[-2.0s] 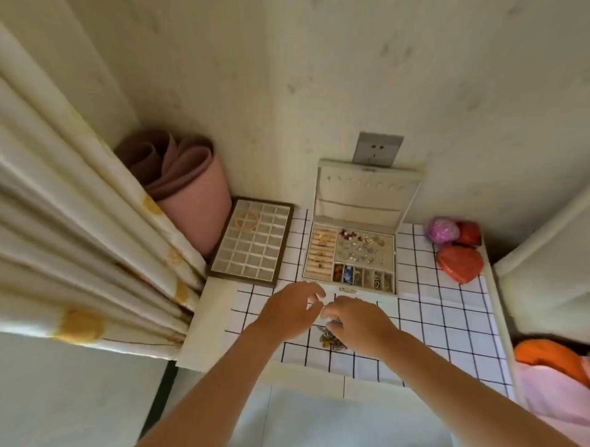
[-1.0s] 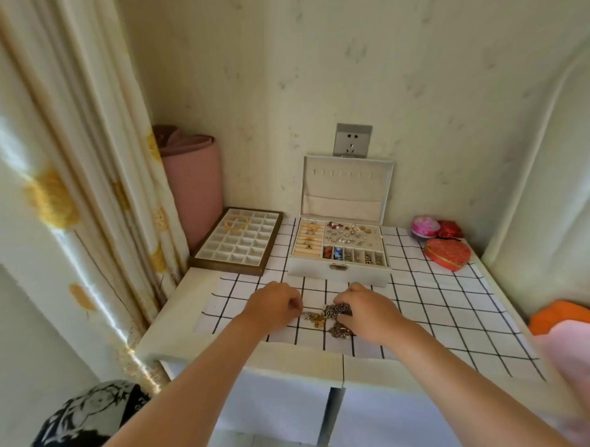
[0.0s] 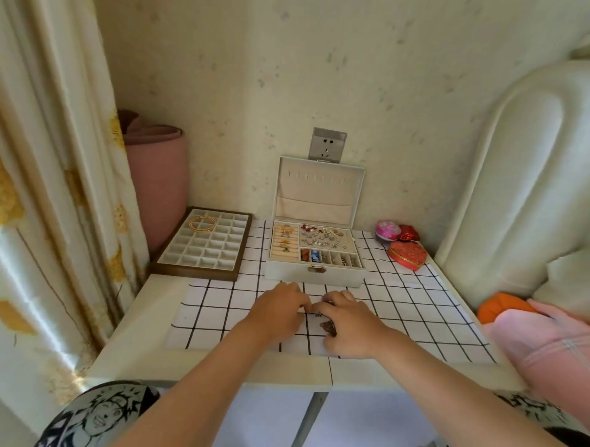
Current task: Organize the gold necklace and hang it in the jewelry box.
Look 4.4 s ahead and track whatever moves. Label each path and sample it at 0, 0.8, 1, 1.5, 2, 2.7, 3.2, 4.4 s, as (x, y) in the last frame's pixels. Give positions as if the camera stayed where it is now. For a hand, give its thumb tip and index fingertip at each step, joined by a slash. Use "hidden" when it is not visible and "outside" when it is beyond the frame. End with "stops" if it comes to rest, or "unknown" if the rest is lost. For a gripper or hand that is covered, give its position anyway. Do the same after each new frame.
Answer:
pile of chunky silver chains: (328, 324) (352, 299) (355, 299) (362, 299) stops
thin gold necklace with small pendant: (299, 323) (295, 320) (295, 320) (292, 319) (291, 319) (289, 323) (288, 323) (283, 315)
thin gold necklace with bar pendant: (299, 324) (295, 320) (295, 320) (292, 319) (291, 319) (286, 322) (283, 317) (277, 314)
left hand: (306, 307)/(313, 303) (337, 298)/(345, 288) (316, 291)/(324, 283) (285, 317)/(289, 314) (284, 317)/(286, 317) (279, 333)/(282, 293) (284, 323)/(278, 286) (266, 314)/(270, 313)
right hand: (327, 337)/(309, 308) (344, 297)/(341, 288) (328, 294)/(321, 286) (294, 317)/(294, 313) (294, 313)/(291, 310) (315, 317)/(307, 315) (337, 302)/(326, 308) (292, 316)/(293, 317)

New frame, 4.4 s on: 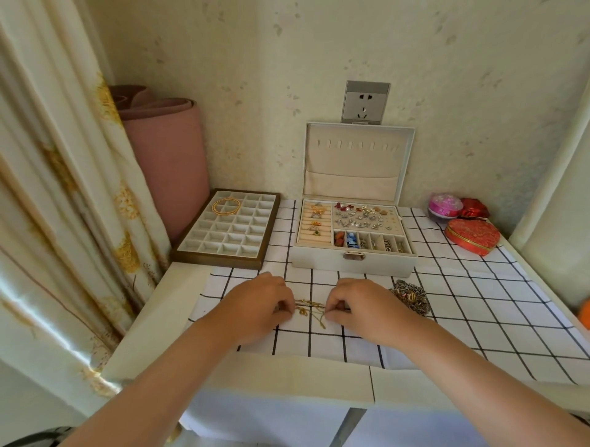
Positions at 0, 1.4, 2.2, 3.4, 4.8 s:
thin gold necklace with small pendant: (313, 311) (311, 314) (309, 317) (310, 318) (267, 302)
thin gold necklace with bar pendant: (306, 309) (300, 311) (304, 309) (277, 306) (267, 297)
thin silver necklace: hidden hidden (265, 338) (254, 305) (255, 312)
left hand: (293, 310)/(297, 309) (286, 318)/(284, 325) (287, 291)/(285, 288) (256, 278)/(257, 281) (265, 297)/(266, 295)
right hand: (324, 312)/(325, 313) (336, 315)/(338, 321) (330, 309)/(332, 312) (292, 286)/(288, 289) (266, 299)/(266, 297)

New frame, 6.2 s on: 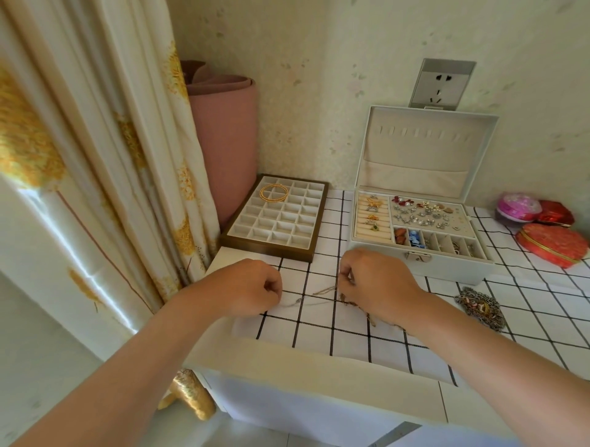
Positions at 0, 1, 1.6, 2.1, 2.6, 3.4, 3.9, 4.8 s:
thin gold necklace with small pendant: (371, 319) (380, 309) (380, 309) (380, 309) (380, 309) (380, 309) (338, 301) (345, 320)
thin gold necklace with bar pendant: (324, 291) (346, 294) (342, 299) (323, 274) (323, 258) (323, 266) (334, 272) (334, 272)
thin silver necklace: (291, 303) (288, 316) (283, 315) stops
left hand: (271, 293)/(279, 304) (280, 309)/(277, 314) (341, 256)/(349, 256) (314, 244)/(315, 253) (305, 223)/(301, 237) (288, 241)/(290, 250) (311, 300)/(311, 300) (331, 312)/(334, 314)
right hand: (338, 273)/(341, 275) (354, 237)/(351, 239) (358, 223)/(352, 232) (356, 254)/(357, 250) (352, 238)/(363, 257) (353, 254)/(343, 254) (346, 301)/(344, 303) (348, 311)/(346, 313)

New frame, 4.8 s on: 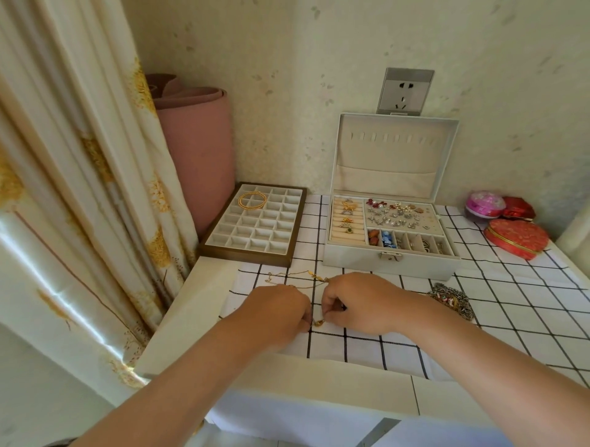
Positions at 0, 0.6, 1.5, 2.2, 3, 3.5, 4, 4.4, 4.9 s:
thin gold necklace with small pendant: (317, 322) (323, 282) (380, 296) (388, 254) (368, 166) (360, 167) (351, 139) (349, 149) (350, 146)
left hand: (308, 315)/(312, 316) (305, 284)/(305, 291) (357, 276)/(354, 279) (359, 197)/(356, 209) (347, 123)/(342, 140) (342, 134)/(333, 149) (351, 147)/(359, 156) (349, 162)/(350, 159) (343, 182)/(350, 162)
right hand: (324, 313)/(323, 315) (330, 277)/(326, 287) (352, 267)/(350, 267) (380, 203)/(378, 217) (361, 121)/(365, 133) (357, 131)/(369, 147) (347, 165)/(341, 166) (361, 186)/(367, 197) (365, 136)/(362, 143)

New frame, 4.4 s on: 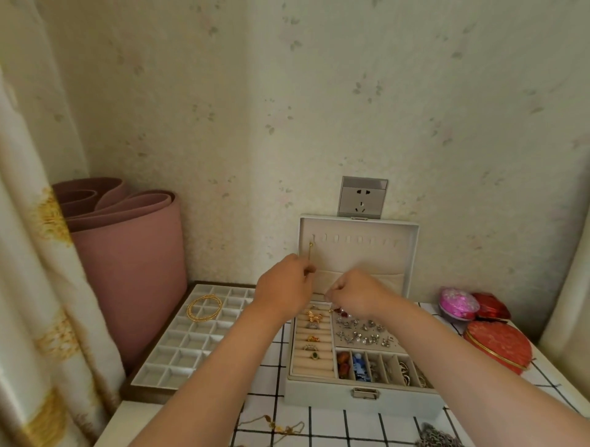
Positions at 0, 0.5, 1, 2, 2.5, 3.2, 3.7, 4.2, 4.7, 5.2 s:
thin gold necklace with bar pendant: (274, 427) (274, 427) (274, 427) (274, 427) (266, 431) (284, 431) outside (337, 432) (330, 297) (335, 284)
left hand: (311, 270)/(314, 263) (307, 288)/(314, 265) (308, 284)/(314, 268) (275, 353)/(282, 346) (260, 443)/(268, 424) (277, 422)/(282, 426) (284, 392)/(290, 421) (307, 362)/(309, 376) (317, 257)/(321, 265) (319, 237)/(312, 252)
right hand: (327, 295)/(334, 305) (327, 241)/(324, 249) (319, 260)/(312, 262) (295, 355)/(285, 350) outside/(260, 437) (283, 406)/(282, 423) (302, 386)/(294, 393) (320, 349)/(311, 369) (335, 261)/(332, 271) (331, 232)/(335, 243)

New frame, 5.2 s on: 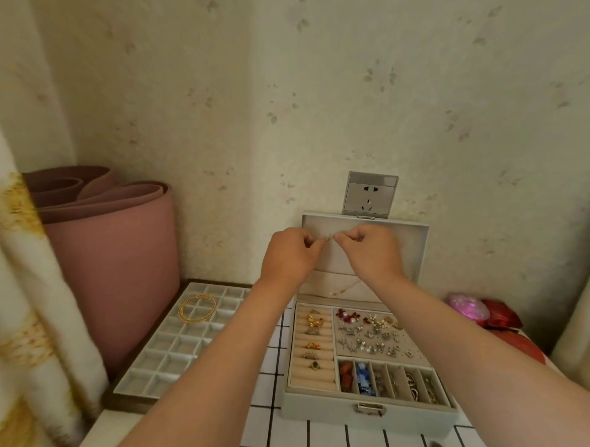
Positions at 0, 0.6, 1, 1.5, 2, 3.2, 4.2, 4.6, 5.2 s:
thin gold necklace with bar pendant: (338, 288) (330, 292) (326, 248) (328, 258) stops
left hand: (322, 237)/(314, 253) (314, 240)/(309, 261) (315, 262)/(327, 268) (308, 280)/(321, 257) (308, 289)/(316, 271) (310, 313)/(311, 308) outside outside outside
right hand: (335, 231)/(339, 244) (335, 240)/(351, 263) (325, 268)/(316, 272) (329, 293)/(330, 305) (332, 234)/(326, 242) (322, 316)/(312, 315) outside outside outside

